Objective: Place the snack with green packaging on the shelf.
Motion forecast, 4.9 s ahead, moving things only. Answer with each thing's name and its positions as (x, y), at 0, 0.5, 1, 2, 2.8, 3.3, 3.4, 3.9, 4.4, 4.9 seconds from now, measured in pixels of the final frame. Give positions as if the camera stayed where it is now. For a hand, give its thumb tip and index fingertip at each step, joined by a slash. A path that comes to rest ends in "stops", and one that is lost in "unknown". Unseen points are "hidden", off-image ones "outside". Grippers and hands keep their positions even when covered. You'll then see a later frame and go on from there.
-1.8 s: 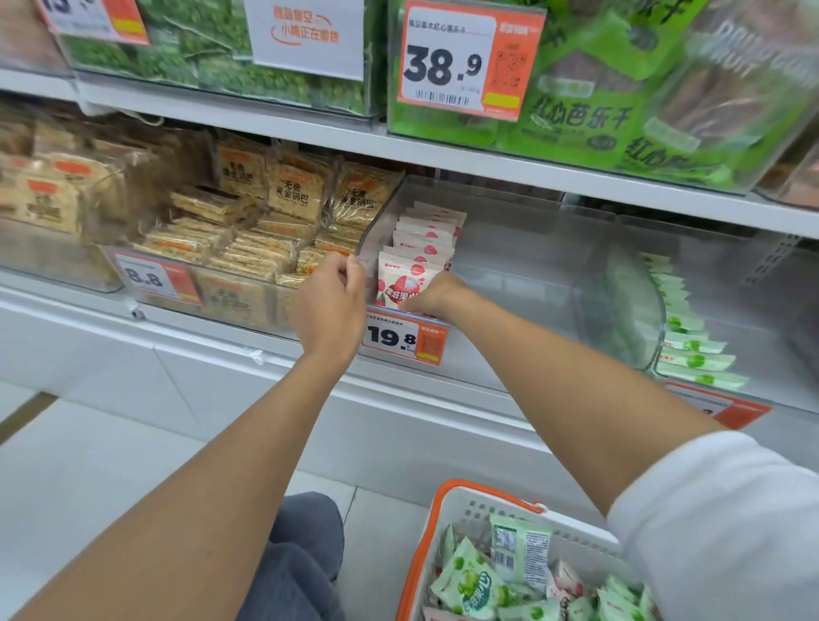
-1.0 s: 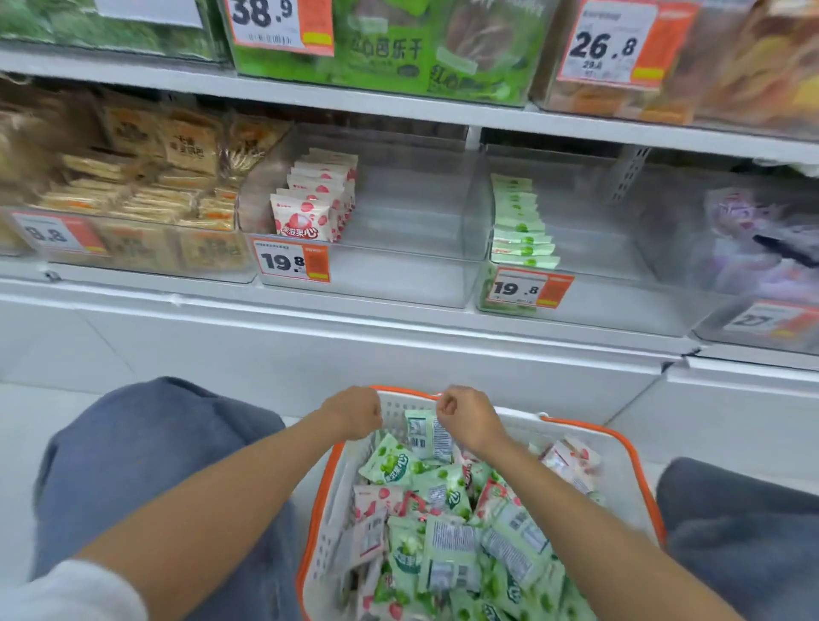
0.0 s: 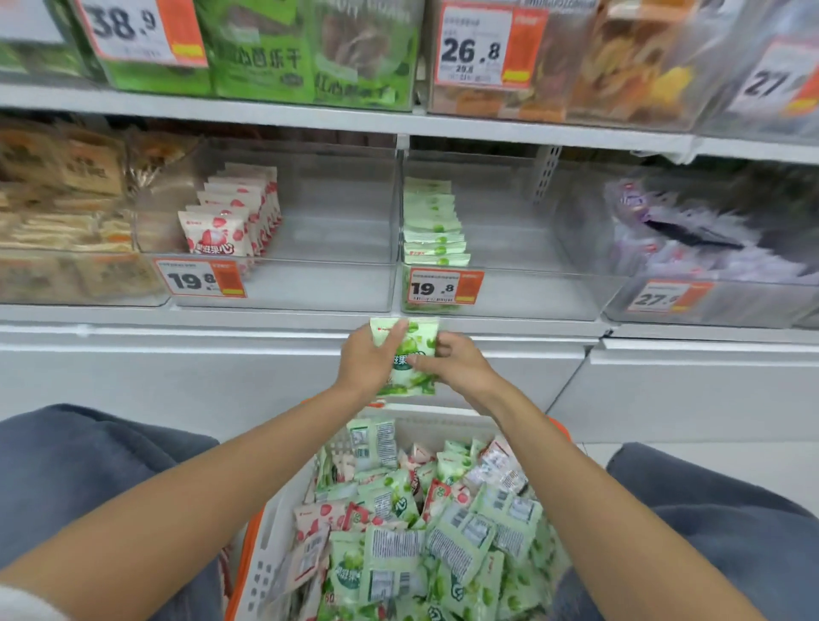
green snack packet: (406, 356) (514, 200) (475, 214) (472, 195) stops
green snack packet: (372, 443) (372, 443) (372, 443) (372, 443) (374, 442) (381, 424) (395, 402) (416, 411) (453, 348) (491, 269)
left hand: (404, 321)/(396, 344) (470, 196)/(452, 202) (461, 213)/(439, 202) (450, 250)/(443, 263) (371, 440)/(356, 446) (379, 404)/(372, 420) (378, 391)/(377, 402) (413, 355)/(411, 383) (452, 350)/(441, 342) (498, 228)/(460, 247)
right hand: (407, 363)/(407, 347) (511, 208)/(516, 204) (475, 227)/(483, 218) (496, 266)/(490, 263) (419, 451)/(418, 444) (436, 445)/(431, 410) (428, 446)/(422, 392) (434, 372)/(458, 401) (467, 367)/(468, 319) (491, 280)/(487, 277)

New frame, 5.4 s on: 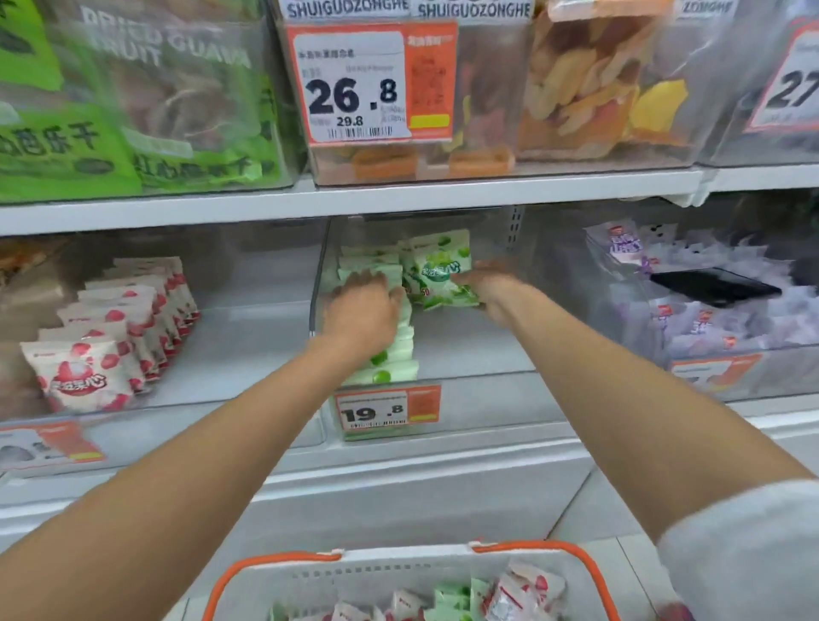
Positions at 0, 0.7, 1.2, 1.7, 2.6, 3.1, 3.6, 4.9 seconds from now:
green snack packet: (443, 269) (421, 274) (419, 279) (419, 279) (419, 279) (419, 279) (419, 279) hidden
green snack packet: outside outside outside outside (344, 572) (429, 367) (491, 278) (426, 287)
left hand: (394, 287)/(379, 289) (399, 292)/(381, 278) (398, 289)/(388, 284) (342, 513)/(337, 537) (351, 584)/(315, 516) (460, 430)/(454, 424) (403, 284)/(400, 297) (412, 310)/(418, 316)
right hand: (445, 278)/(461, 274) (412, 292)/(427, 282) (445, 296)/(457, 290) (429, 550)/(417, 542) (374, 541)/(379, 549) (478, 329)/(483, 332) (480, 283)/(484, 276) (446, 321)/(446, 310)

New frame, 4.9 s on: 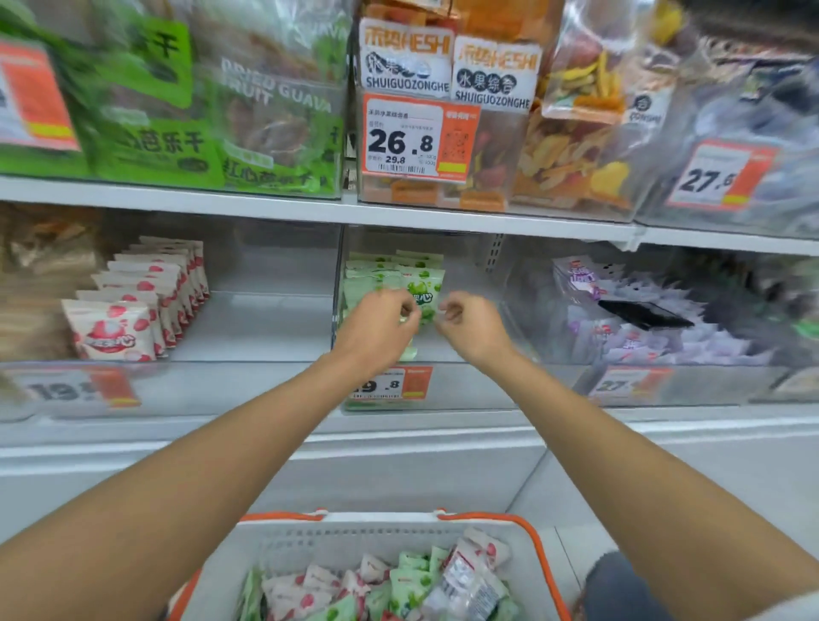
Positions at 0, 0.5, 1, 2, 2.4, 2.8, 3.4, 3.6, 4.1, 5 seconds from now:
green snack packet: hidden hidden hidden (438, 417) (465, 291) (423, 302) stops
green snack packet: outside outside outside outside outside outside outside outside outside (353, 526)
left hand: (415, 310)/(418, 315) (281, 532)/(277, 552) (298, 577)/(283, 598) (424, 348)/(398, 397) (414, 295)/(397, 317) (405, 309)/(392, 326) (409, 309)/(398, 308) (419, 326)/(417, 329) (284, 566)/(281, 579) (354, 519)/(324, 557)
right hand: (438, 323)/(438, 315) (424, 584)/(407, 574) (413, 588)/(406, 596) (441, 424)/(435, 411) (471, 304)/(474, 304) (414, 322)/(432, 301) (436, 317)/(456, 299) (459, 327)/(450, 316) (423, 612)/outside (375, 491)/(372, 518)

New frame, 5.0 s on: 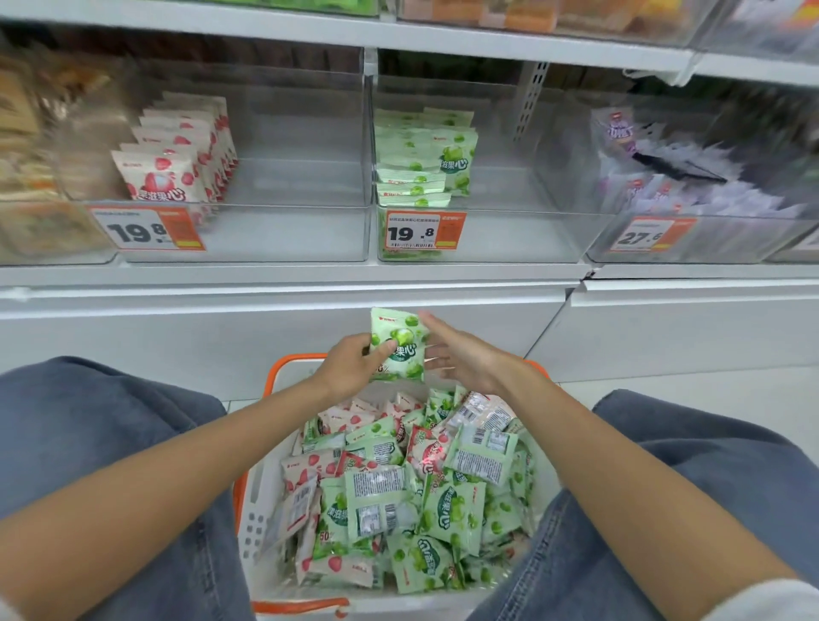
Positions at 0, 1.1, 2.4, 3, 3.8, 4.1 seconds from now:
green snack packet: (398, 343) (464, 163) (453, 164) stops
pink snack packet: (429, 449) (429, 449) (429, 449) (429, 449) (405, 421) (372, 353)
left hand: (397, 341)/(376, 365) (457, 151)/(429, 188) (449, 154)/(432, 178) (346, 359)/(346, 370) (345, 387)/(343, 404) (375, 352)/(370, 359)
right hand: (415, 318)/(410, 345) (460, 173)/(469, 171) (462, 168)/(482, 168) (450, 393)/(445, 398) (403, 409)/(407, 410) (395, 363)/(391, 348)

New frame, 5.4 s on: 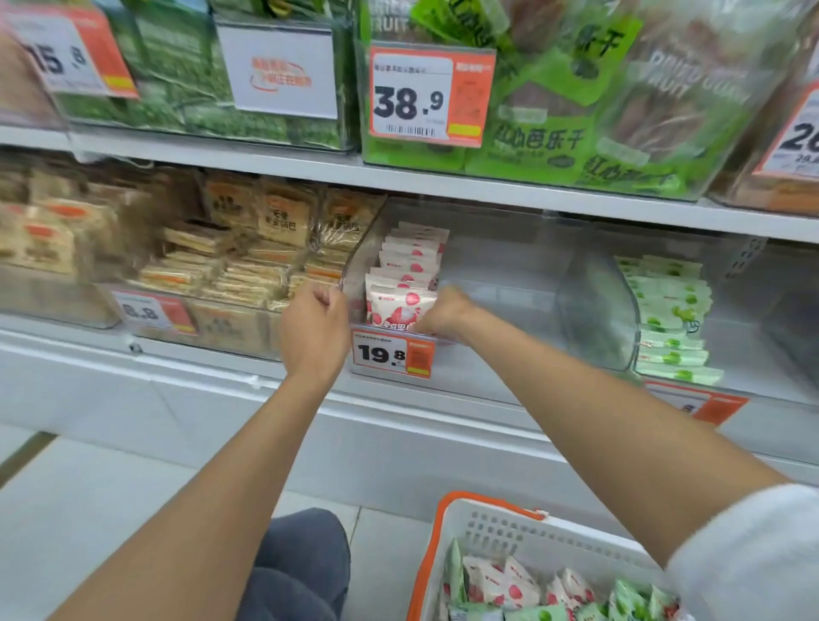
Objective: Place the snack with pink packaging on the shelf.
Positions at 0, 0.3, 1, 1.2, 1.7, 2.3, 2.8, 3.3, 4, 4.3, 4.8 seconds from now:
pink snack packet: outside outside outside outside outside (481, 421) (396, 294) (389, 312) stops
pink snack packet: outside outside outside outside outside outside hidden hidden outside outside (496, 588)
left hand: (327, 292)/(332, 313) (326, 289)/(334, 311) (422, 393)/(421, 414) (459, 518)/(451, 540) (449, 579)/(454, 588) (487, 441)/(477, 423) (341, 312)/(345, 318) (352, 327)/(356, 331) outside outside (485, 548)/(496, 546)
right hand: (406, 331)/(411, 313) (393, 330)/(407, 310) (511, 413)/(503, 417) (550, 579)/(540, 581) outside (525, 390)/(530, 397) (432, 278)/(424, 284) (424, 302)/(420, 293) outside (537, 620)/(521, 617) (496, 579)/(501, 585)

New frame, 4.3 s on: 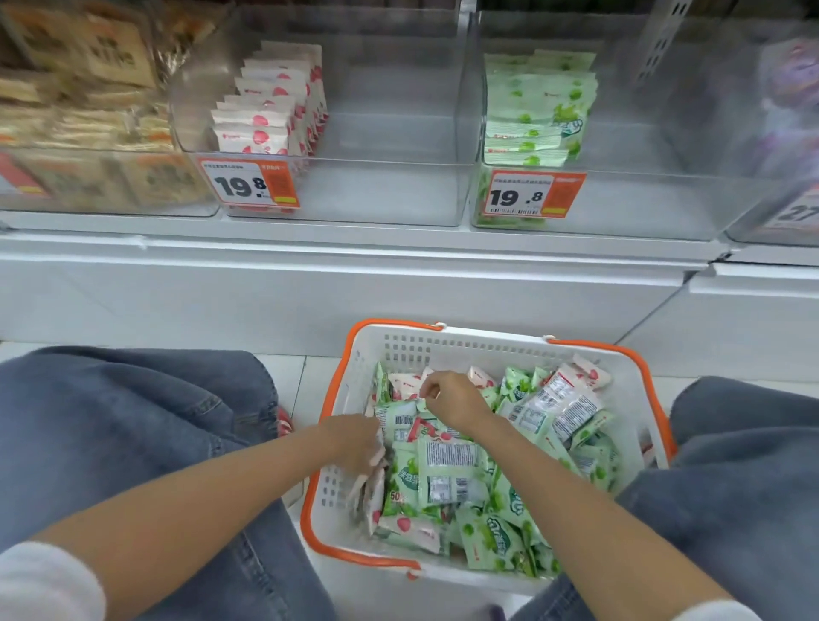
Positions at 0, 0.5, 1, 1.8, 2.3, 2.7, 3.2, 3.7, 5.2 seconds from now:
pink snack packet: (370, 461) (388, 378) (328, 232) (229, 126) (240, 142) (241, 145) (233, 138) stops
left hand: (369, 471)/(368, 441) (378, 351)/(388, 349) (337, 260)/(332, 231) (202, 128)/(203, 104) (201, 129)/(214, 130) (202, 135)/(215, 154) (234, 142)/(245, 154) (384, 369)/(387, 372) (257, 127)/(280, 188)
right hand: (432, 399)/(421, 400) (385, 370)/(394, 376) (353, 232)/(354, 222) (248, 154)/(259, 147) (283, 130)/(276, 132) (247, 127)/(268, 139) (300, 136)/(295, 138) (463, 392)/(460, 401) (322, 169)/(328, 180)

